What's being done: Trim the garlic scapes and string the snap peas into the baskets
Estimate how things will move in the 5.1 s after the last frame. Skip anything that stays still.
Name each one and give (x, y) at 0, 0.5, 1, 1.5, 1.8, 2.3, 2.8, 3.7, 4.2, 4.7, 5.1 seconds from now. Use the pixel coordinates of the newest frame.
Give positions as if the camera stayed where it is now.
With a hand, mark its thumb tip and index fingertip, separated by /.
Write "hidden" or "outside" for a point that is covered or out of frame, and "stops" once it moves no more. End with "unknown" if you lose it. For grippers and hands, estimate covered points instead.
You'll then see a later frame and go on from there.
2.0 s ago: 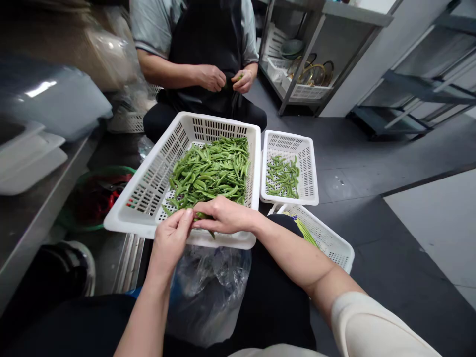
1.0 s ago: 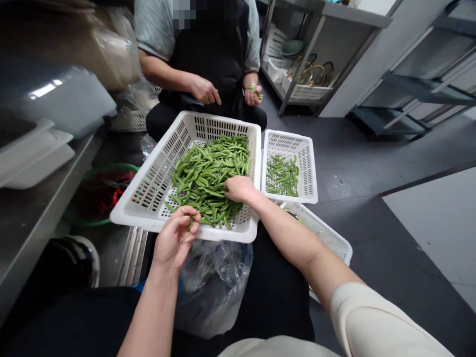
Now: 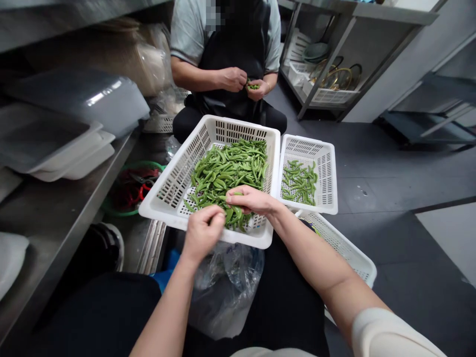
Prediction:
green snap pea pod: (227, 205) (221, 204) (255, 169) hidden hidden hidden hidden hidden hidden hidden hidden
green snap pea pod: hidden hidden hidden hidden (216, 205) (213, 206) (237, 167) (223, 228) hidden hidden hidden
left hand: (218, 215)/(219, 223) (224, 195)/(211, 213) (208, 192)/(199, 210) (198, 216)/(199, 215) (209, 214)/(211, 220) (209, 214)/(210, 221) (211, 223)/(209, 230) (209, 204)/(204, 218) (211, 277)/(219, 265) (219, 228)/(217, 239) (221, 215)/(221, 216)
right hand: (221, 202)/(230, 206) (218, 212)/(228, 210) (243, 167)/(238, 169) (225, 206)/(226, 207) (221, 207)/(222, 209) (221, 205)/(221, 207) (233, 177)/(238, 179) (209, 208)/(214, 214) (249, 192)/(250, 191) (228, 202)/(227, 203) (225, 192)/(232, 194)

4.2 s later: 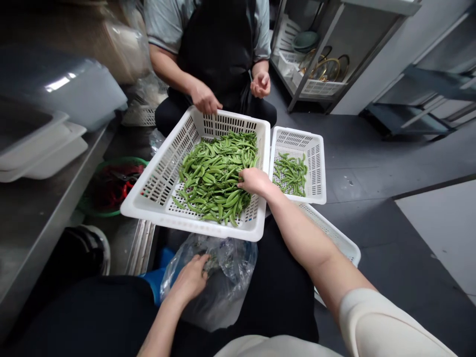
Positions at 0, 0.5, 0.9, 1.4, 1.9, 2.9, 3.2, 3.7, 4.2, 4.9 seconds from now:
green snap pea pod: hidden (220, 193) (217, 199) (219, 206) (217, 207) hidden hidden hidden hidden hidden
green snap pea pod: hidden hidden hidden hidden hidden hidden (228, 171) (219, 195) (225, 189) (231, 179)
left hand: (203, 273)/(212, 261) (207, 225)/(206, 235) (210, 210)/(210, 212) (214, 213)/(216, 222) (179, 199)/(183, 202) (202, 208)/(190, 208) (204, 209)/(200, 209) (214, 210)/(217, 213) (187, 197)/(187, 203) (205, 193)/(194, 212)
right hand: (239, 186)/(241, 185) (217, 197)/(216, 198) (213, 186)/(221, 188) (209, 195)/(215, 194) (208, 205)/(205, 208) (228, 191)/(225, 190) (222, 177)/(221, 177) (214, 181)/(218, 182) (213, 203)/(210, 193) (221, 163)/(222, 166)

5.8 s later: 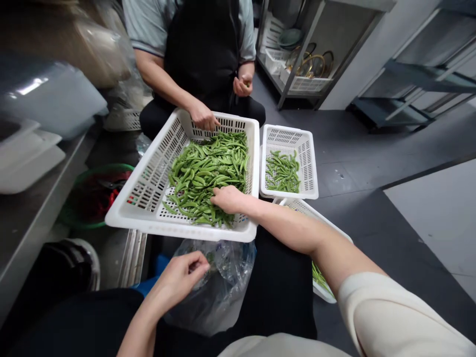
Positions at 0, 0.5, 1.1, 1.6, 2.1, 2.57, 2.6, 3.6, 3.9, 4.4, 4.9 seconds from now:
green snap pea pod: hidden (201, 206) (212, 174) (205, 207) (222, 168) hidden hidden hidden hidden hidden hidden
green snap pea pod: hidden hidden hidden hidden hidden hidden hidden (211, 168) (201, 186) (210, 205) hidden
left hand: (207, 263)/(204, 274) (193, 214)/(197, 224) (198, 215)/(200, 214) (202, 207)/(199, 223) (185, 220)/(176, 233) (184, 228)/(182, 221) (184, 227)/(183, 221) (192, 218)/(191, 223) (198, 203)/(198, 215) (193, 195)/(191, 206) (174, 240)/(168, 242)
right hand: (219, 203)/(217, 204) (203, 208)/(201, 208) (208, 180)/(210, 180) (200, 214)/(214, 212) (216, 172)/(213, 173) (223, 201)/(220, 201) (221, 201)/(219, 201) (204, 179)/(211, 176) (195, 175)/(201, 186) (196, 189)/(200, 196) (215, 204)/(213, 204)

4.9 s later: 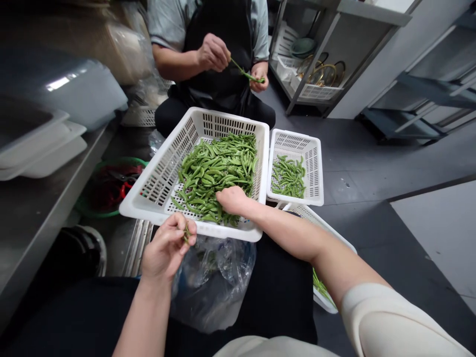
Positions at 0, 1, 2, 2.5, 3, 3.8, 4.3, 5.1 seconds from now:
green snap pea pod: hidden (208, 208) (216, 199) (227, 174) hidden hidden hidden hidden
left hand: (188, 232)/(181, 234) (204, 212)/(202, 218) (212, 200)/(209, 215) (199, 189)/(198, 209) (188, 220)/(191, 216) (211, 206)/(214, 214) (216, 209)/(216, 215) (214, 191)/(207, 204)
right hand: (223, 202)/(220, 203) (207, 209)/(206, 212) (211, 206)/(215, 210) (222, 162)/(218, 170) (217, 196)/(217, 196) (212, 185)/(211, 189) (210, 198)/(205, 193) (209, 207)/(215, 202)

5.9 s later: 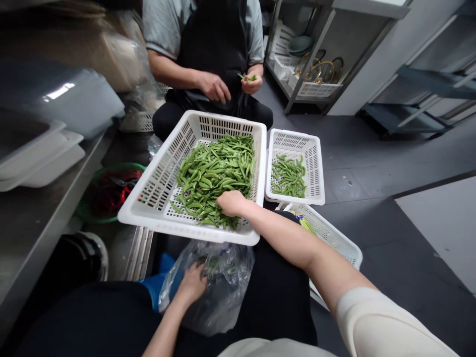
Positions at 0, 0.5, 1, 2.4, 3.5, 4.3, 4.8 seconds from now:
green snap pea pod: hidden hidden hidden hidden (203, 208) (210, 191) (213, 198)
left hand: (206, 275)/(210, 270) (209, 224)/(211, 227) (206, 216)/(210, 222) (190, 246)/(178, 258) (198, 211)/(199, 216) (211, 204)/(207, 218) (213, 198)/(204, 211)
right hand: (223, 207)/(220, 206) (205, 198)/(217, 197) (208, 202)/(209, 201) (212, 203)/(207, 204) (203, 211)/(202, 210) (208, 174)/(208, 190) (204, 201)/(209, 205)

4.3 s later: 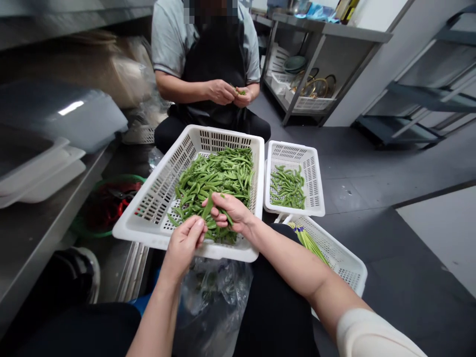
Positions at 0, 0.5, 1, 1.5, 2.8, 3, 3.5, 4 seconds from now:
green snap pea pod: hidden hidden hidden hidden (210, 213) (212, 222) (205, 229) (238, 183)
left hand: (209, 221)/(204, 235) (210, 216)/(201, 228) (224, 294)/(229, 303) (203, 287)/(206, 284) (209, 236)/(214, 242) (179, 228)/(183, 231) (201, 220)/(195, 237) (189, 219)/(186, 227)
right hand: (206, 190)/(206, 206) (201, 218)/(207, 222) unknown

